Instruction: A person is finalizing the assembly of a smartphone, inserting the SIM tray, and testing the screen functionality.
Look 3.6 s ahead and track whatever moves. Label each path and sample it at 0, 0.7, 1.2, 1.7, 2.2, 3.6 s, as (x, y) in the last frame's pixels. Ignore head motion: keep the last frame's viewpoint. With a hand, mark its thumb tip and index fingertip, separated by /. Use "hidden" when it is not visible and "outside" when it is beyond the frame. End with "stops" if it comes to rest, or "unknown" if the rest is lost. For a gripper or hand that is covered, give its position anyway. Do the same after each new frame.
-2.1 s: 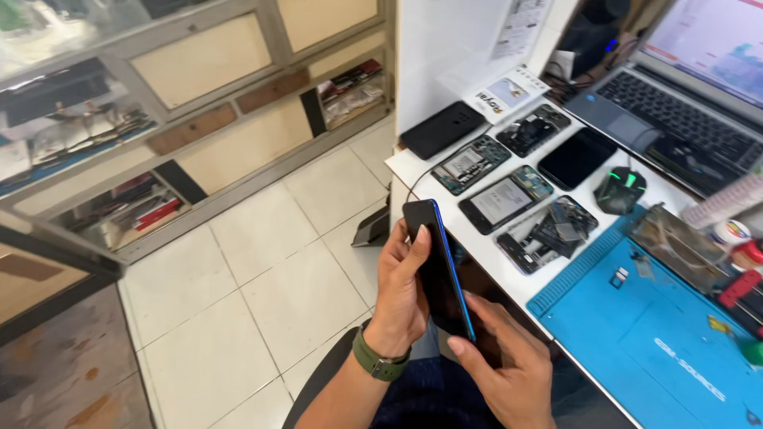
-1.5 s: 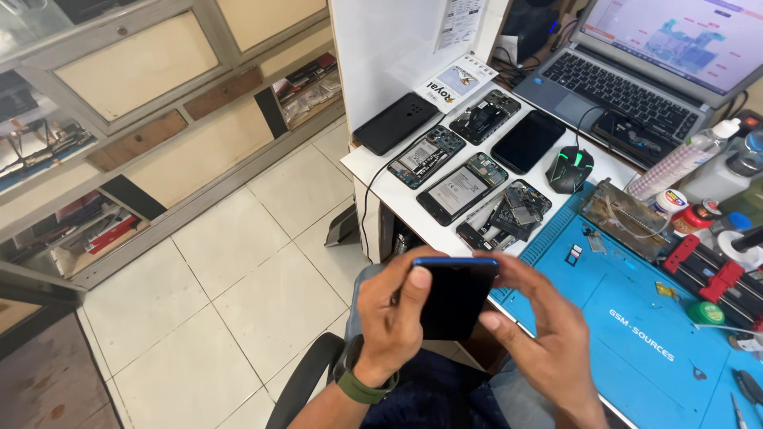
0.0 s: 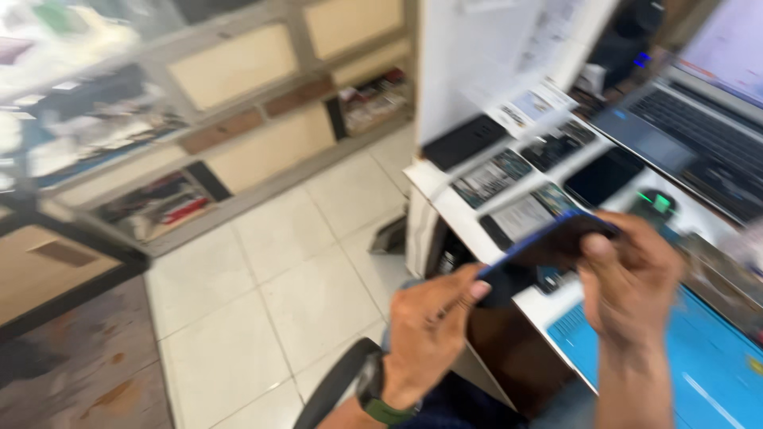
blue Vivo smartphone: (542, 259) (531, 271) (396, 263) (383, 263) (394, 269) (514, 279)
left hand: (486, 292)/(489, 279) (500, 342)/(502, 311) (429, 276)/(424, 265) (415, 281)/(411, 265) (423, 285)/(429, 281) (520, 275)/(527, 282)
right hand: (594, 251)/(596, 227) (567, 240)/(570, 216) (461, 305)/(458, 285) (448, 320)/(462, 312) (434, 305)/(442, 288) (538, 341)/(541, 323)

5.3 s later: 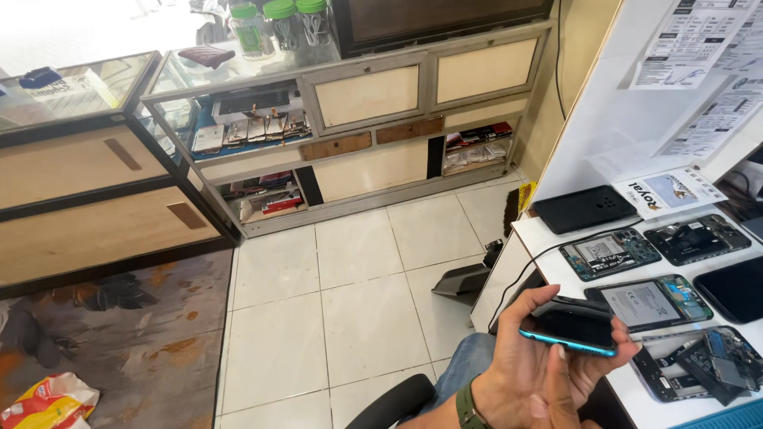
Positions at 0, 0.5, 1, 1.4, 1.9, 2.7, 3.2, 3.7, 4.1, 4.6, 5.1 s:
blue Vivo smartphone: (570, 325) (565, 324) (554, 321) (487, 293) (493, 296) (533, 299) (554, 306) (552, 315) (617, 359) outside outside
left hand: (560, 292)/(615, 331) (553, 290)/(606, 323) (545, 297)/(589, 326) (509, 285)/(505, 275) (533, 296)/(495, 263) (561, 291)/(556, 276) (568, 293)/(581, 286) (536, 284)/(612, 314) (596, 319)/(682, 362) outside outside

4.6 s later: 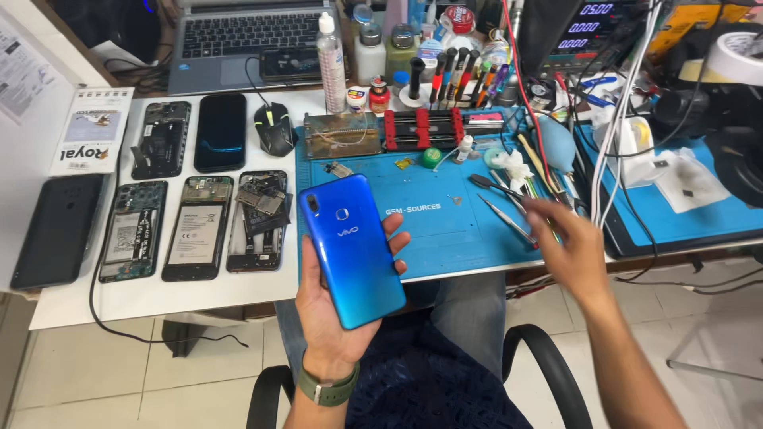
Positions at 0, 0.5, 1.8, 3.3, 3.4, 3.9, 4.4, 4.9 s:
blue Vivo smartphone: (352, 250) (366, 255) (306, 270) (311, 286) (289, 281) (297, 289) (285, 292) (277, 274)
crumpled white tissue: (513, 168) (507, 132) (343, 109) (290, 311) (296, 346) (290, 318) (338, 345) (274, 303)
left hand: (307, 245)/(368, 213) (327, 247)/(383, 217) (274, 251)/(320, 233) (286, 261)/(323, 267) (264, 282)/(289, 223) (273, 306)/(280, 247) (248, 276)/(290, 217) (269, 292)/(245, 250)
right hand: (533, 225)/(526, 209) (517, 143)/(515, 131) (370, 117)/(358, 72) (294, 330)/(307, 320) (300, 363)/(308, 349) (291, 341)/(306, 323) (346, 348)/(338, 339) (288, 328)/(287, 302)

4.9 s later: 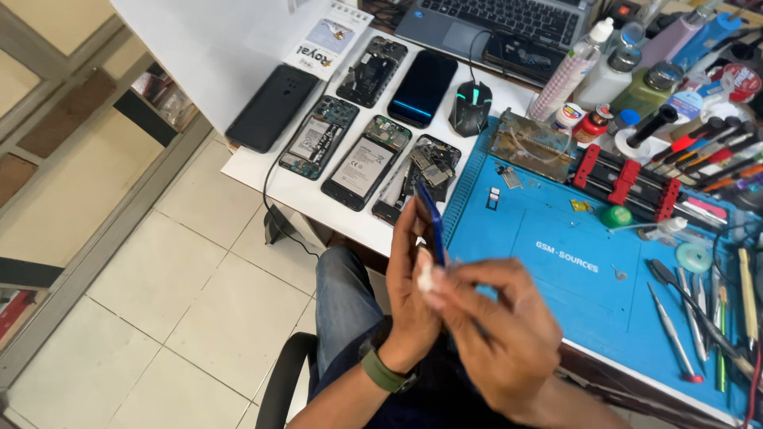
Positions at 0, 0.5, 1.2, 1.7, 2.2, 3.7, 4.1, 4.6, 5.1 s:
blue Vivo smartphone: (434, 248) (449, 275) (435, 281) (435, 283) (435, 274) (442, 273) (443, 268) (473, 268) (455, 265)
crumpled white tissue: (426, 274) (455, 238) (426, 255) (422, 278) (412, 310) (478, 296) (499, 353) (740, 262) (740, 262)
left hand: (425, 261)/(413, 209) (436, 279)/(426, 223) (422, 259)/(478, 233) (428, 261)/(477, 235) (422, 250)/(467, 214) (428, 274)/(425, 217) (426, 246)/(442, 196) (465, 242)/(459, 223) (408, 220)/(504, 220)
right hand: (428, 304)/(444, 283) (442, 259)/(471, 243) (425, 275)/(447, 263) (419, 297)/(442, 283) (410, 324)/(425, 309) (459, 311)/(470, 315) (496, 342)/(504, 344) (549, 345)/(551, 304) (489, 339)/(463, 340)

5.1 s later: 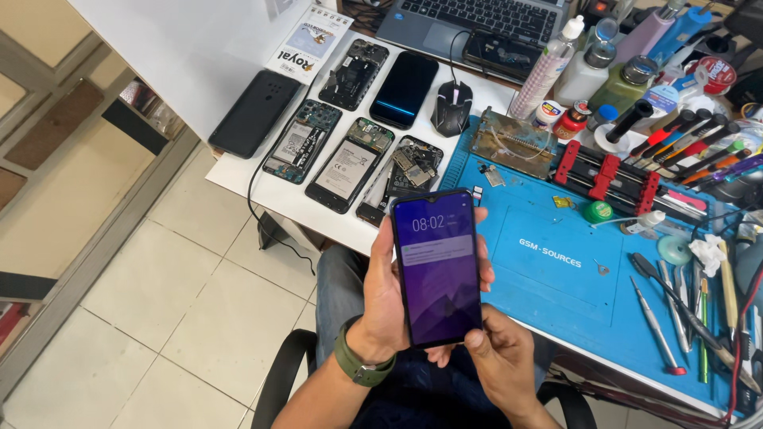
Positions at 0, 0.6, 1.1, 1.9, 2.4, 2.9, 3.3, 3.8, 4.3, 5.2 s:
blue Vivo smartphone: (438, 268) (425, 277) (400, 248) (353, 261) (299, 292) (376, 266) (415, 261) (419, 263) (414, 261) (395, 257)
left hand: (388, 225)/(483, 222) (377, 228)/(466, 227) (346, 200)/(443, 201) (284, 230)/(379, 206) (224, 273)/(315, 222) (301, 247)/(406, 212) (352, 231)/(448, 202) (357, 229)/(454, 212) (355, 228)/(448, 213) (334, 231)/(420, 206)
right hand: (472, 341)/(450, 342) (519, 255)/(525, 208) (496, 243)/(498, 228) (499, 233)/(502, 221) (496, 237)/(497, 211) (454, 336)/(445, 300) (474, 340)/(473, 305) (474, 342)/(475, 305) (467, 341)/(470, 303) (453, 335)/(455, 298)

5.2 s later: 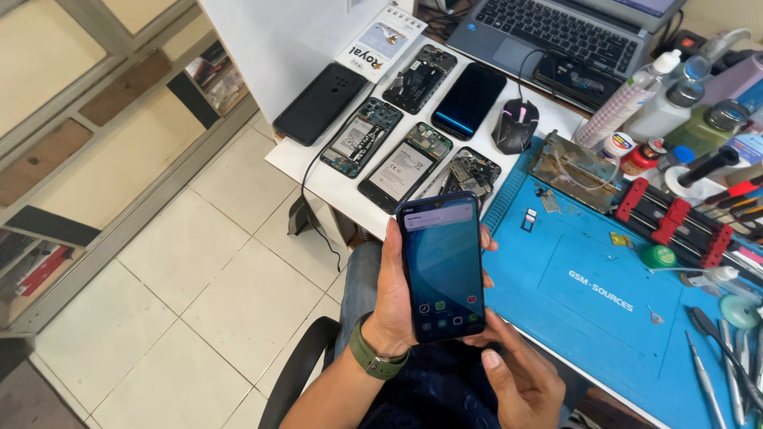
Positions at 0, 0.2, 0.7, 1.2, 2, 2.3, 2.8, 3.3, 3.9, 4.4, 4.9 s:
blue Vivo smartphone: (442, 267) (417, 267) (357, 255) (376, 260) (410, 266) (419, 263) (445, 266) (464, 272) (476, 266) (485, 275) (509, 252)
left hand: (391, 231)/(479, 220) (358, 233)/(451, 211) (283, 245)/(369, 214) (305, 236)/(397, 200) (353, 231)/(443, 205) (361, 230)/(449, 216) (397, 232)/(479, 217) (420, 239)/(497, 235) (429, 237)/(508, 235) (442, 246)/(510, 242) (484, 224)/(537, 229)
right hand: (488, 355)/(493, 318) (471, 350)/(475, 312) (430, 325)/(427, 282) (443, 340)/(448, 295) (468, 349)/(477, 305) (446, 355)/(464, 299) (471, 344)/(478, 295) (460, 370)/(459, 325) (458, 385)/(454, 342) (500, 334)/(516, 253) (578, 291)/(595, 267)

